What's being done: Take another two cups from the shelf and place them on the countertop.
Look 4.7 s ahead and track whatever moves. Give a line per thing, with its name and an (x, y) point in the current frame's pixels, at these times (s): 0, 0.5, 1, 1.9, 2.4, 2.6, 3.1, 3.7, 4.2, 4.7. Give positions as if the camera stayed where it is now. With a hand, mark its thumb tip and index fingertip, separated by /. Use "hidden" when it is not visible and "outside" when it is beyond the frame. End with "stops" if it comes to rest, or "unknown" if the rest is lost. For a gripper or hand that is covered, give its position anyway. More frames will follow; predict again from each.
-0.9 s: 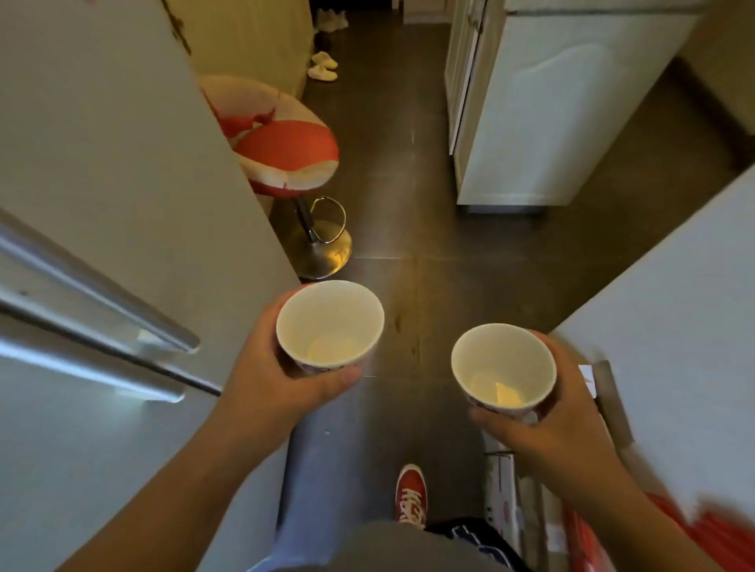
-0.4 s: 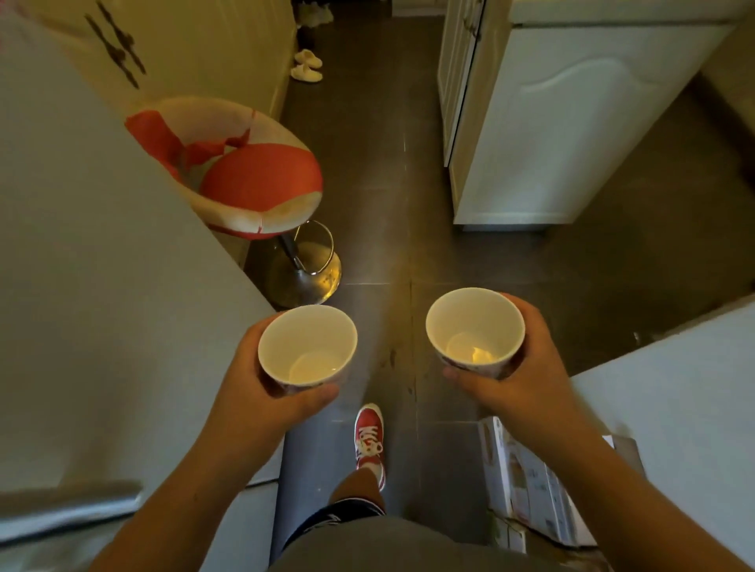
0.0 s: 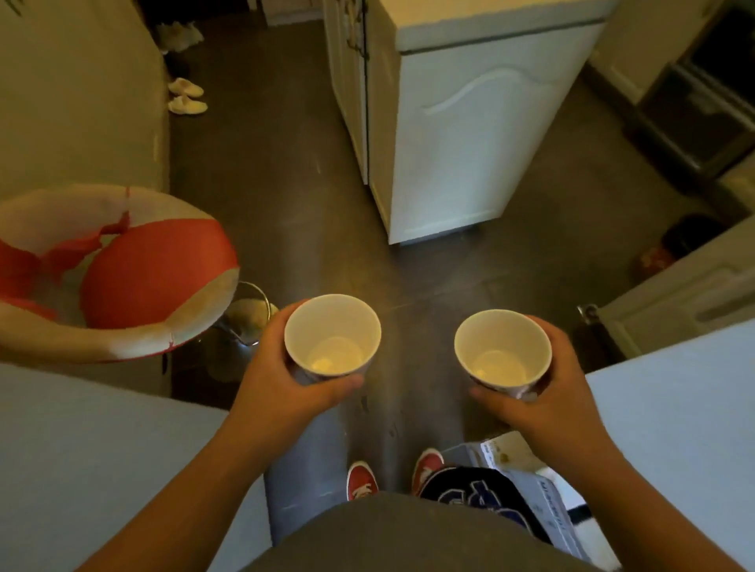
white ceramic cup: (333, 340) (470, 165) (466, 87) (697, 30) (694, 5) outside outside outside outside outside
white ceramic cup: (503, 354) (581, 218) (561, 93) outside outside outside outside outside outside outside
left hand: (363, 373)/(318, 304) (486, 182)/(468, 137) (478, 94)/(467, 64) (704, 31)/(712, 8) (709, 7)/outside outside outside outside outside outside
right hand: (473, 392)/(510, 330) (544, 245)/(595, 193) (533, 114)/(575, 78) (725, 86)/outside (752, 16)/outside outside outside outside outside outside

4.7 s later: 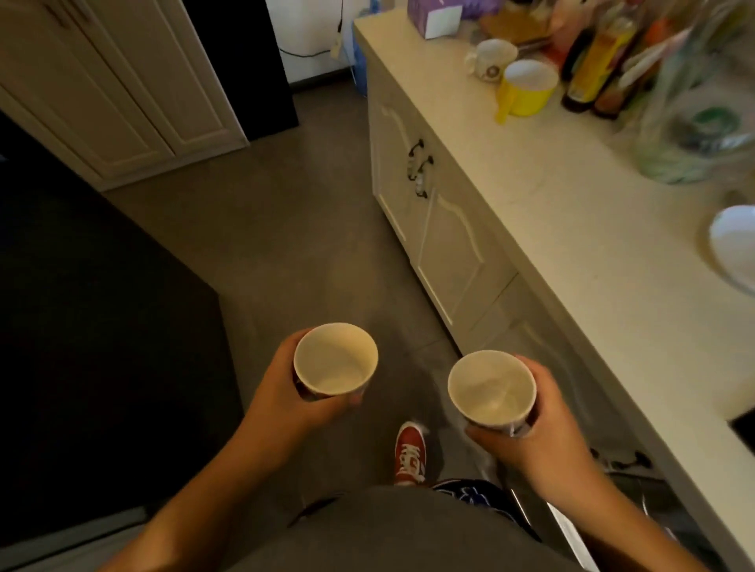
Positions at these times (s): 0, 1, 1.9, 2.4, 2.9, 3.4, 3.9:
white ceramic cup: (335, 362) (280, 122) (409, 34) (443, 50) (452, 77) (453, 80) (453, 84)
white ceramic cup: (492, 393) (370, 101) (450, 38) (469, 65) (481, 76) (482, 87) (475, 97)
left hand: (362, 398)/(327, 328) (286, 134)/(275, 97) (410, 31)/(418, 13) (433, 52)/(457, 26) (443, 73)/(466, 58) (438, 79)/(466, 56) (424, 81)/(447, 67)
right hand: (467, 438)/(501, 356) (348, 122)/(380, 91) (426, 46)/(465, 29) (441, 65)/(489, 65) (453, 77)/(502, 74) (455, 89)/(503, 82) (448, 92)/(495, 99)

